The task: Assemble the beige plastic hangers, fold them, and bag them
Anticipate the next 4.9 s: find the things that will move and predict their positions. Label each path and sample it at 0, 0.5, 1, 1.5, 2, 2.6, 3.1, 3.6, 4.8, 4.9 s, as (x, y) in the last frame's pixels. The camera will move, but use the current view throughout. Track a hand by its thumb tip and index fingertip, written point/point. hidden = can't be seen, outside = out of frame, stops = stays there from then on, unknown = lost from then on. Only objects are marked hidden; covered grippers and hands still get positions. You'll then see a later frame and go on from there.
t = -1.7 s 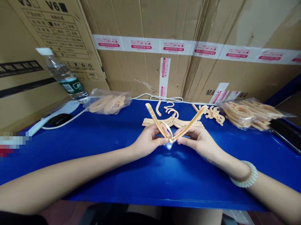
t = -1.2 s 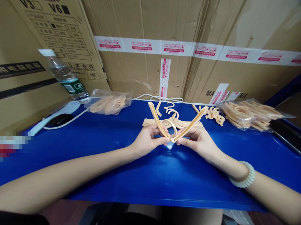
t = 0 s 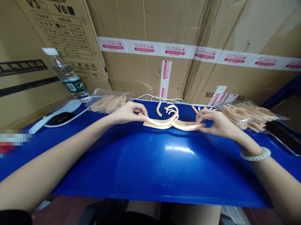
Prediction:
left hand: (149, 120)/(147, 118) (151, 129)/(149, 128) (151, 128)/(149, 128) (151, 127)/(151, 127) (151, 119)/(150, 121) (151, 118)/(145, 123) (149, 117)/(152, 116) (150, 117)/(151, 118) (151, 117)/(148, 120) (150, 117)/(148, 120)
right hand: (195, 128)/(198, 127) (195, 135)/(197, 136) (195, 131)/(197, 131) (196, 130)/(199, 130) (189, 143)/(195, 142) (204, 174)/(196, 168) (203, 173)/(196, 168) (202, 172)/(197, 168) stops

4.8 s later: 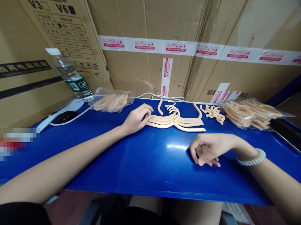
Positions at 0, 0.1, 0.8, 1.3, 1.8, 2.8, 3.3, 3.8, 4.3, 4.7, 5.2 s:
beige hanger arm: (159, 108) (159, 108) (159, 108) (159, 108) (159, 108) (160, 107) (158, 108) (165, 119) (160, 115) (156, 125) (156, 128)
beige hanger hook: (171, 103) (171, 103) (171, 103) (171, 103) (171, 103) (180, 105) (185, 106) (183, 114) (191, 113) (182, 119) (180, 121)
left hand: (152, 116)/(149, 118) (152, 116)/(150, 118) (149, 114)/(148, 117) (144, 116)/(144, 117) (145, 113)/(145, 115) (161, 111)/(161, 113) (153, 113)/(157, 115) (168, 115)/(171, 118) (172, 125)/(165, 119) (174, 132)/(164, 132) (174, 134)/(165, 136)
right hand: (201, 168)/(199, 165) (202, 169)/(199, 165) (201, 168)/(199, 165) (201, 169)/(199, 165) (200, 167)/(198, 164) (159, 92)/(160, 91) (185, 103)/(189, 103) (189, 112)/(186, 112) (182, 126)/(183, 124) (179, 129)/(177, 130) (177, 131)/(177, 131)

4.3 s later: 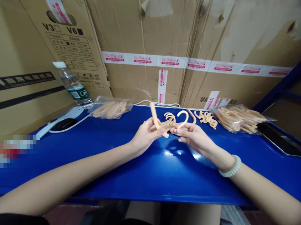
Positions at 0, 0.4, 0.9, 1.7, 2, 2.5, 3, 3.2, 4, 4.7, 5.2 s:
beige hanger arm: (156, 121) (152, 130) (152, 133) (152, 134) (153, 129) (152, 127) (151, 127) (151, 127) (150, 126) (150, 126) (153, 125)
beige hanger hook: (183, 118) (175, 124) (174, 126) (176, 124) (175, 125) (167, 123) (167, 122) (167, 122) (166, 122) (164, 125) (164, 127)
beige hanger arm: (193, 116) (193, 116) (193, 116) (193, 116) (193, 116) (193, 116) (193, 116) (194, 115) (183, 113) (179, 116) (182, 121)
left hand: (167, 130)/(160, 124) (168, 136)/(159, 136) (168, 139)/(160, 140) (170, 139)/(163, 137) (168, 136)/(160, 130) (170, 137)/(161, 128) (169, 137)/(161, 127) (169, 137)/(160, 128) (169, 135)/(160, 127) (168, 137)/(159, 128) (170, 140)/(162, 129)
right hand: (175, 130)/(176, 128) (172, 133)/(171, 135) (171, 135)/(171, 135) (170, 134)/(172, 135) (169, 135)/(170, 134) (180, 122)/(178, 123) (196, 122)/(191, 122) (195, 116)/(192, 117) (190, 113)/(187, 111) (174, 131)/(174, 127) (173, 136)/(171, 132)

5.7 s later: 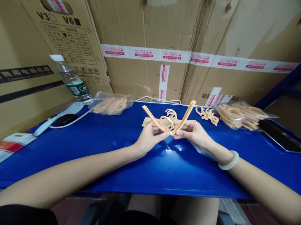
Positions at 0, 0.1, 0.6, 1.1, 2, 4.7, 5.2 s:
beige plastic hanger: (174, 127) (174, 127) (174, 127) (174, 127) (174, 127) (174, 127) (169, 114)
beige hanger arm: (155, 120) (155, 120) (155, 119) (151, 112) (158, 130) (159, 122) (157, 118)
beige hanger hook: (167, 122) (168, 121) (165, 117) (172, 98) (172, 118) (170, 111) (170, 108)
beige hanger arm: (185, 117) (186, 117) (186, 117) (191, 116) (185, 133) (183, 123) (181, 120)
stack of beige hangers: (171, 122) (171, 122) (171, 122) (171, 122) (171, 122) (171, 122) (169, 111)
left hand: (171, 134)/(164, 125) (171, 134)/(164, 124) (172, 132)/(164, 124) (155, 111)/(151, 110) (150, 126)/(148, 127) (157, 125)/(159, 119) (165, 136)/(162, 120)
right hand: (175, 134)/(174, 129) (175, 134)/(173, 130) (171, 132)/(173, 129) (191, 118)/(192, 113) (194, 132)/(193, 133) unknown

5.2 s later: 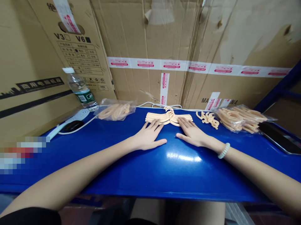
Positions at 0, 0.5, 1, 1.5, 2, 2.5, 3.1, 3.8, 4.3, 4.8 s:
beige hanger hook: (171, 113) (171, 111) (170, 112) (170, 112) (170, 112) (170, 112) (170, 112) (169, 106) (169, 111) (168, 115)
small beige hooked hanger piece: hidden hidden hidden hidden hidden hidden (206, 118) (201, 115) (207, 121) (201, 122)
left hand: (166, 140)/(163, 125) (164, 135)/(163, 122) (161, 134)/(164, 129) (161, 131)/(157, 134) (160, 130)/(156, 134) (156, 129)/(157, 121) (155, 129)/(158, 121) (156, 126)/(162, 123) (155, 126)/(160, 126) (155, 127)/(160, 127)
right hand: (175, 135)/(177, 119) (176, 131)/(177, 118) (185, 134)/(183, 135) (183, 135)/(189, 139) (186, 135)/(183, 137) (208, 122)/(204, 121) (204, 120)/(202, 120) (204, 114)/(204, 116) (195, 122)/(197, 124) (193, 126)/(196, 126)

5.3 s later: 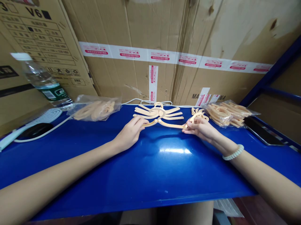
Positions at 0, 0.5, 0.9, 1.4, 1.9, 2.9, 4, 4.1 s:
beige hanger arm: (148, 124) (147, 124) (147, 124) (146, 121) (145, 134) (145, 128) stops
beige hanger hook: (158, 112) (157, 109) (157, 104) (156, 101) (158, 123) (159, 117) stops
beige hanger arm: (172, 126) (172, 123) (173, 122) (174, 117) (174, 136) (172, 129) stops
small beige hooked hanger piece: (192, 119) (195, 114) (198, 112) (203, 110) (198, 133) (193, 128) stops
left hand: (142, 126)/(149, 125) (143, 126)/(150, 124) (142, 126)/(151, 124) (143, 124)/(146, 122) (141, 131)/(140, 135) (140, 127)/(139, 128) (136, 120)/(132, 126) (135, 118)/(132, 126)
right hand: (183, 123)/(187, 124) (186, 120)/(189, 121) (187, 119)/(190, 119) (198, 111)/(196, 110) (195, 135)/(196, 133) (193, 129)/(193, 128) stops

